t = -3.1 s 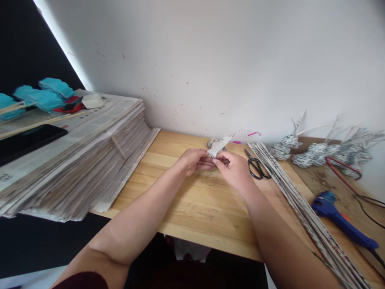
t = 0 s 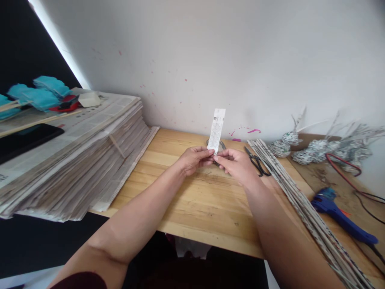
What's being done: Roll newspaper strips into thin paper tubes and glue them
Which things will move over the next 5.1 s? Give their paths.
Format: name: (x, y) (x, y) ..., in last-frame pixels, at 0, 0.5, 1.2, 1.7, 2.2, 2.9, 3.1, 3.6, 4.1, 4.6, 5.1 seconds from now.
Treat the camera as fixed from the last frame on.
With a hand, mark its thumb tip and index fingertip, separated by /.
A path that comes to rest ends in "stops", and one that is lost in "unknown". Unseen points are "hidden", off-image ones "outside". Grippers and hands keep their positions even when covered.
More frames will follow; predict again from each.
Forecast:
newspaper strip rolled into a thin tube: (215, 138) (214, 149) (215, 155) (213, 150) (211, 149) (211, 149) (209, 149) (210, 155) stops
right hand: (214, 157)/(216, 157) (215, 157)/(218, 157) (214, 157)/(217, 158) (215, 157)/(216, 159) (213, 156)/(214, 158) (214, 158)/(216, 160) (213, 159)/(215, 160) (213, 159)/(209, 157) (213, 159)/(208, 156) (212, 159)/(211, 157) (212, 159)/(212, 160)

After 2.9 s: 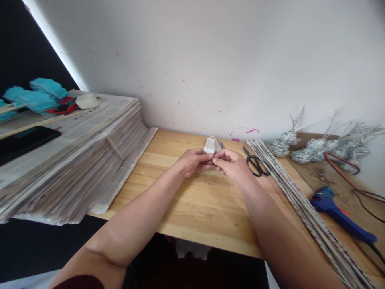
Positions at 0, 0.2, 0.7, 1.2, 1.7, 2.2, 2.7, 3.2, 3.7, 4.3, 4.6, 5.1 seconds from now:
newspaper strip rolled into a thin tube: (210, 149) (208, 149) (209, 156) (207, 154) (208, 155) (208, 155) (209, 147) (207, 143) (204, 142) stops
left hand: (216, 155)/(213, 156) (215, 155)/(211, 156) (210, 152)/(206, 152) (207, 150)/(207, 151) stops
right hand: (212, 159)/(215, 161) (212, 159)/(213, 160) (212, 160)/(208, 158) (212, 159)/(207, 156) (211, 160)/(209, 158) (211, 160)/(211, 160) (209, 161)/(211, 165) stops

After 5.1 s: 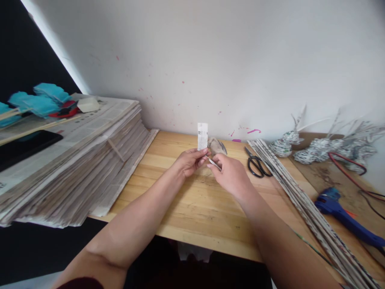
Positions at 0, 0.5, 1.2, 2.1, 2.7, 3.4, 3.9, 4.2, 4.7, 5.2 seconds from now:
newspaper strip rolled into a thin tube: (203, 143) (203, 143) (203, 145) (202, 145) (206, 147) (206, 151) stops

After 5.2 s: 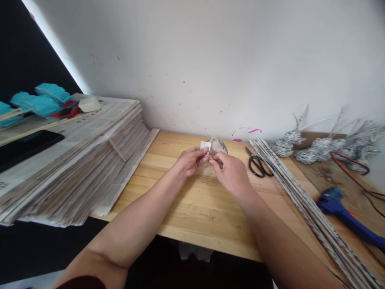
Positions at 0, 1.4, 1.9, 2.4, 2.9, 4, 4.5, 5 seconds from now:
newspaper strip rolled into a thin tube: (208, 153) (208, 154) (209, 155) (210, 155) (210, 155) (210, 155) (233, 211) (236, 213)
blue hot glue gun: (340, 212) (340, 212) (340, 212) (340, 212) (340, 212) (340, 212) (344, 208) (363, 206)
left hand: (208, 149)/(209, 149) (205, 147)/(207, 148) (205, 146)/(206, 148) (208, 150)/(209, 148) (207, 148)/(207, 150) (206, 149)/(206, 146) (206, 152)/(210, 149) (213, 158)/(214, 152)
right hand: (212, 161)/(213, 163) (212, 160)/(211, 168) (212, 159)/(212, 167) (212, 159)/(213, 163) (212, 158)/(211, 166) (212, 163)/(210, 169) (332, 207)/(329, 202) (376, 217)/(373, 205)

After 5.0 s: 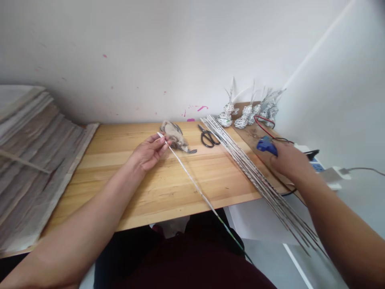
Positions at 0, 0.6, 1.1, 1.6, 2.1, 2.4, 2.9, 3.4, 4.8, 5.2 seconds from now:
newspaper strip rolled into a thin tube: (194, 182) (198, 186) (197, 187) (197, 187) (196, 186) (196, 187) (198, 189) (198, 191) (185, 180) (185, 179)
blue hot glue gun: (269, 147) (214, 150) (210, 150) (209, 150) (209, 149) (209, 150) (250, 143) (258, 147) (251, 149) (251, 149)
left hand: (165, 141)/(164, 135) (181, 151)/(180, 141) (183, 152)/(182, 143) (182, 153)/(182, 143) (183, 152)/(182, 143) (183, 154)/(183, 144) (183, 153)/(183, 143) (182, 153)/(183, 143) (167, 140)/(167, 131) (165, 139)/(166, 130)
right hand: (274, 151)/(273, 145) (212, 160)/(209, 156) (208, 161)/(209, 161) (207, 161)/(211, 163) (207, 160)/(214, 163) (207, 160)/(209, 161) (249, 148)/(250, 140) (262, 153)/(265, 141) (164, 149)/(168, 154) (164, 147)/(167, 148)

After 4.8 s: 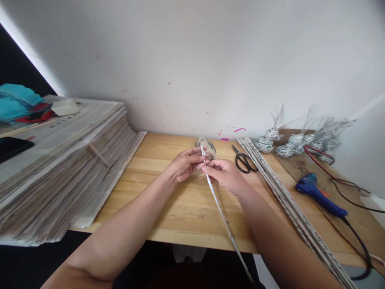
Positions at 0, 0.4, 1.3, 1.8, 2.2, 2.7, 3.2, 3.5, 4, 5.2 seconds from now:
right hand: (202, 168)/(204, 172) (203, 166)/(204, 166) (206, 165)/(206, 152) (206, 165)/(206, 152) (206, 165)/(206, 152) (206, 166)/(205, 152) (206, 166)/(204, 153) (207, 166)/(204, 154) (206, 167)/(202, 155) (208, 164)/(203, 158)

